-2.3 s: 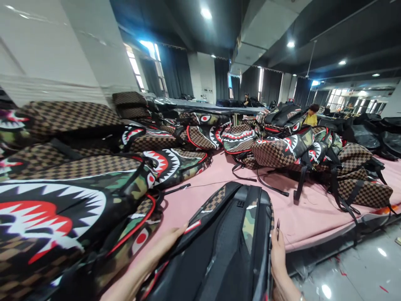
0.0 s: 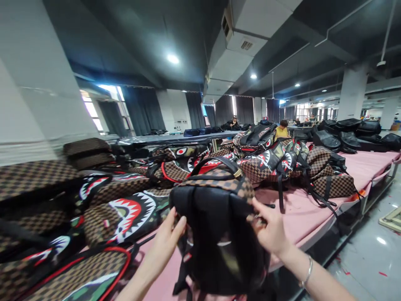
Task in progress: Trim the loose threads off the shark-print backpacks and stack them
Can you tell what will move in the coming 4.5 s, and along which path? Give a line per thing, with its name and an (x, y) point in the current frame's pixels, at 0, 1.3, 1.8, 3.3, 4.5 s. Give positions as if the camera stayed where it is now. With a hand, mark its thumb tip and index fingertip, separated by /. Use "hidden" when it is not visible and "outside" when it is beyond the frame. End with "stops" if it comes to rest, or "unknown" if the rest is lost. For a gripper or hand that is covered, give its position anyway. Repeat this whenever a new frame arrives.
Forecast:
shark-print checkered camo backpack: (219, 230) (210, 242) (197, 247) (203, 214) (210, 213)
black thread snips with red ribbon: (258, 217) (207, 210) (262, 194) (214, 240) (217, 191)
left hand: (185, 215)/(185, 202) (175, 216)/(181, 217) (169, 230)/(173, 215) (176, 176)/(177, 173) (206, 184)/(206, 179)
right hand: (254, 218)/(251, 199) (218, 213)/(216, 215) (263, 193)/(259, 190) (221, 238)/(208, 230) (222, 195)/(224, 192)

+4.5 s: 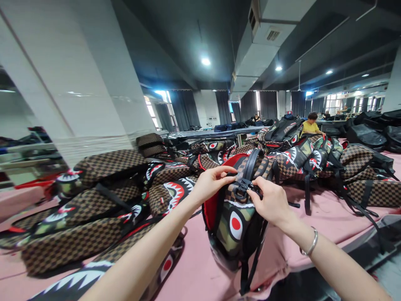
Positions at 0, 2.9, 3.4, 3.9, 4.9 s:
shark-print checkered camo backpack: (241, 209) (156, 192) stops
shark-print checkered camo backpack: (293, 160) (275, 163) (242, 239) (234, 267) (233, 263)
black thread snips with red ribbon: (246, 186) hidden hidden (334, 281) (312, 276)
right hand: (250, 190)/(252, 187) (274, 166)/(273, 164) (288, 287)/(274, 273) (324, 278)/(328, 281) (312, 282)/(317, 281)

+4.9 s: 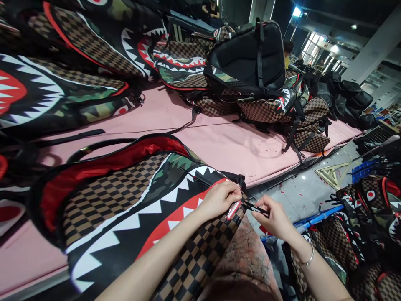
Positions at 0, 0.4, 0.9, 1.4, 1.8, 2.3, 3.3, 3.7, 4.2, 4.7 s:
shark-print checkered camo backpack: (147, 217) (147, 218) (145, 224) (150, 222) (152, 220) (158, 222) (151, 223) (142, 224) (138, 224) (130, 226)
black thread snips with red ribbon: (255, 208) (259, 200) (252, 209) (269, 202) (267, 192) (255, 199) (248, 195) (243, 206) (247, 226) (254, 213)
left hand: (239, 196)/(237, 201) (228, 182)/(227, 190) (217, 199)/(220, 192) (230, 236)/(235, 205) (242, 211)/(244, 199) (238, 195)/(237, 202) (213, 225)/(221, 223) (221, 222)/(228, 223) (219, 222)/(227, 220) (220, 235)/(228, 235)
right hand: (254, 213)/(258, 211) (254, 204)/(255, 202) (250, 213)/(249, 207) (260, 192)/(257, 213) (269, 192)/(266, 192) (252, 203)/(251, 202) (247, 201)/(245, 198) (244, 211)/(242, 207) (247, 232)/(246, 227) (247, 220)/(248, 218)

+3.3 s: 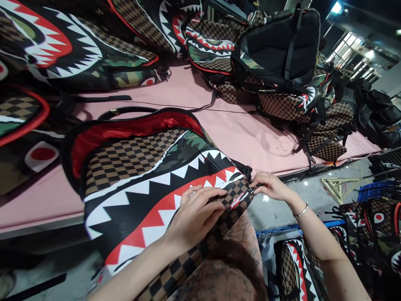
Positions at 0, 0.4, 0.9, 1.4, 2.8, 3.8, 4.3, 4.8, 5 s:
shark-print checkered camo backpack: (160, 192) (152, 191) (148, 190) (142, 190) (151, 193) (151, 197) (179, 185) (201, 163) (209, 163)
black thread snips with red ribbon: (254, 188) (248, 198) (249, 218) (258, 207) (253, 177) (254, 170) (266, 176) (205, 202) (217, 209)
left hand: (216, 209)/(224, 209) (224, 208)/(231, 211) (223, 207)/(230, 207) (223, 221)/(230, 223) (225, 197)/(229, 205) (210, 210)/(217, 211) unknown
right hand: (252, 193)/(251, 191) (248, 203)/(247, 199) (248, 224)/(248, 219) (250, 213)/(251, 211) (251, 188)/(252, 184) (257, 172)/(260, 176) (260, 176)/(254, 180) (197, 210)/(194, 213) (210, 210)/(211, 214)

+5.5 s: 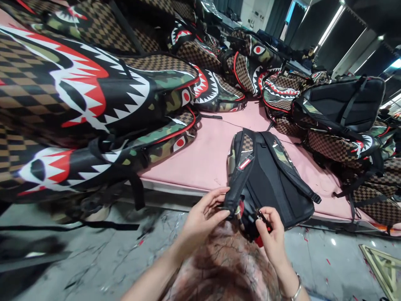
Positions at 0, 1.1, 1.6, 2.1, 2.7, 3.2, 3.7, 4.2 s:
black thread snips with red ribbon: (263, 220) (251, 212) (248, 210) (247, 168) (246, 192) (241, 192) (238, 193) (243, 195)
left hand: (227, 210)/(228, 190) (230, 203)/(227, 209) (223, 202)/(217, 211) (238, 203)/(221, 186) (226, 199)/(233, 194) (229, 199)/(235, 194) (232, 200)/(236, 196) (235, 199)/(234, 195)
right hand: (258, 219)/(259, 215) (247, 218)/(250, 216) (245, 215)/(247, 216) (236, 176)/(241, 179) (253, 196)/(251, 190) (252, 197)/(246, 188) (249, 197)/(242, 188) (235, 198)/(239, 199)

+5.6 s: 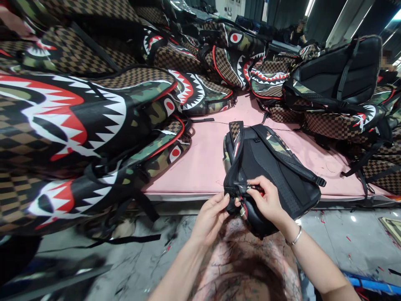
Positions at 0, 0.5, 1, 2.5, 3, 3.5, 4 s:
black thread snips with red ribbon: (249, 186) (261, 166) (265, 183) (246, 222) (246, 227) (266, 213) (240, 204)
left hand: (233, 198)/(236, 195) (213, 258)/(215, 231) (194, 246)/(195, 209) (241, 237)/(243, 242) (244, 239)/(244, 251) (190, 225)/(200, 237) (226, 208)/(226, 203)
right hand: (248, 188)/(246, 187) (250, 169)/(258, 177) (259, 186)/(261, 177) (258, 223)/(249, 220) (259, 227)/(249, 226) (261, 216)/(256, 213) (238, 207)/(232, 205)

